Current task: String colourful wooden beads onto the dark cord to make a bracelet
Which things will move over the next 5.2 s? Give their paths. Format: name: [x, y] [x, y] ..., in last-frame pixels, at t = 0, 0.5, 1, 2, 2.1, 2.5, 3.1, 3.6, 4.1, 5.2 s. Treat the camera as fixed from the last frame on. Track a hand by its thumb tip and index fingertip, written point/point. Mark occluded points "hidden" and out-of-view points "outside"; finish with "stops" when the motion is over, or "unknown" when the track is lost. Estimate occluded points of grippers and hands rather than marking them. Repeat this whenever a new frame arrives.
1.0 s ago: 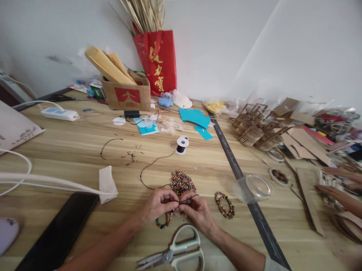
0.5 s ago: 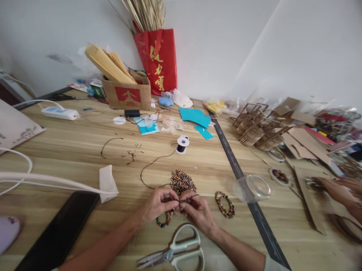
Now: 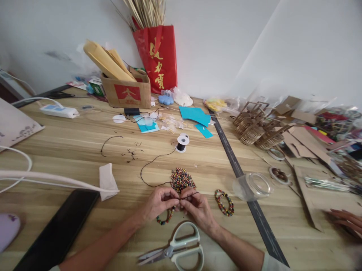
multicoloured bead strand on dark cord: [167, 215] [167, 214] [167, 215] [171, 211] [172, 211] [171, 211] [168, 209] [168, 208] [171, 204] [175, 202]
left hand: [183, 203]/[178, 202] [181, 202]/[179, 200] [182, 204]/[178, 202] [178, 200]/[180, 202] [178, 201]/[180, 204] [178, 209]/[178, 206] [166, 197]/[168, 202] [161, 201]/[162, 205] [167, 196]/[178, 199] [172, 207]/[181, 204]
right hand: [181, 202]/[182, 202] [181, 202]/[182, 200] [180, 203]/[181, 198] [185, 195]/[184, 196] [185, 194]/[184, 196] [185, 195]/[184, 197] [185, 204]/[180, 204] [186, 203]/[185, 206] stops

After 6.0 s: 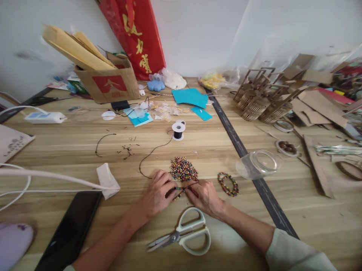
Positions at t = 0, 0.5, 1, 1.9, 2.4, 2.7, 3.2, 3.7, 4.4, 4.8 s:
left hand: [177, 188]/[178, 190] [174, 187]/[176, 189] [172, 187]/[174, 188] [167, 187]/[169, 188] [165, 188]/[168, 188] [166, 187]/[167, 188] [164, 188]/[166, 188] [162, 187]/[165, 189] [162, 184]/[163, 186] [160, 181]/[161, 189]

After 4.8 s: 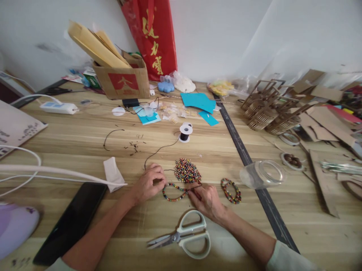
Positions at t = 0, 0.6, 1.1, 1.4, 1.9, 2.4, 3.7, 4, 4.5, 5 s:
left hand: [165, 179]/[165, 188] [165, 181]/[164, 189] [166, 184]/[165, 188] [167, 187]/[165, 188] [166, 186]/[166, 187] [166, 186]/[166, 191] [161, 190]/[164, 196] [161, 194]/[164, 198] [162, 193]/[164, 197] [166, 196]/[167, 199]
right hand: [191, 190]/[188, 192] [191, 190]/[188, 192] [190, 190]/[188, 194] [191, 190]/[190, 195] [190, 190]/[191, 198] [190, 190]/[188, 193] [190, 190]/[190, 196] [190, 190]/[188, 192] [190, 190]/[187, 191] [190, 190]/[190, 195]

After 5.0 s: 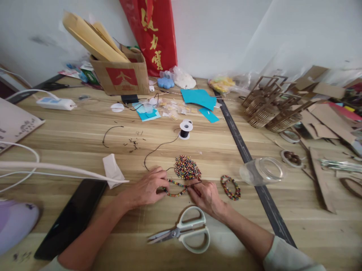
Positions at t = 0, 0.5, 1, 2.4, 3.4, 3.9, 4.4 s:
left hand: [165, 192]/[166, 195] [166, 193]/[168, 196] [167, 192]/[168, 194] [175, 194]/[177, 196] [179, 195]/[179, 195] [180, 194]/[182, 194] [181, 193]/[183, 194]

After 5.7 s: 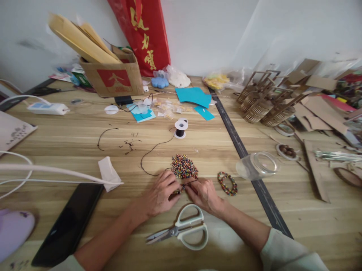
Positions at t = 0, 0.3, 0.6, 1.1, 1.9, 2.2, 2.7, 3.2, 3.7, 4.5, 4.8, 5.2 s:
left hand: [181, 194]/[179, 193] [181, 192]/[179, 194] [180, 192]/[179, 193] [177, 189]/[178, 193] [176, 187]/[180, 190] [178, 190]/[183, 192] [179, 192]/[184, 194] [178, 190]/[181, 193] [177, 189]/[180, 192] [180, 190]/[182, 193] [176, 187]/[183, 189] [175, 187]/[176, 189]

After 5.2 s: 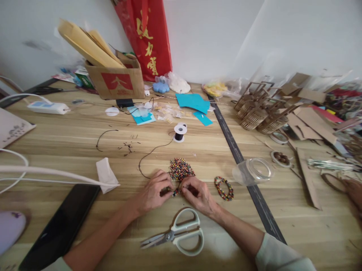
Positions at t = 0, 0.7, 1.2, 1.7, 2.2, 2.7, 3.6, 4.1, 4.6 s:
left hand: [173, 190]/[173, 193] [175, 192]/[174, 194] [173, 192]/[173, 194] [174, 192]/[174, 194] [170, 189]/[172, 192] [171, 185]/[173, 189] [170, 185]/[173, 188] [169, 185]/[170, 188] [167, 185]/[167, 187]
right hand: [182, 189]/[182, 192] [182, 194]/[183, 198] [182, 199]/[181, 203] [181, 206]/[181, 210] [180, 205]/[181, 208] [178, 209]/[176, 212] [178, 203]/[173, 202] [178, 201]/[174, 201] [179, 199]/[174, 198]

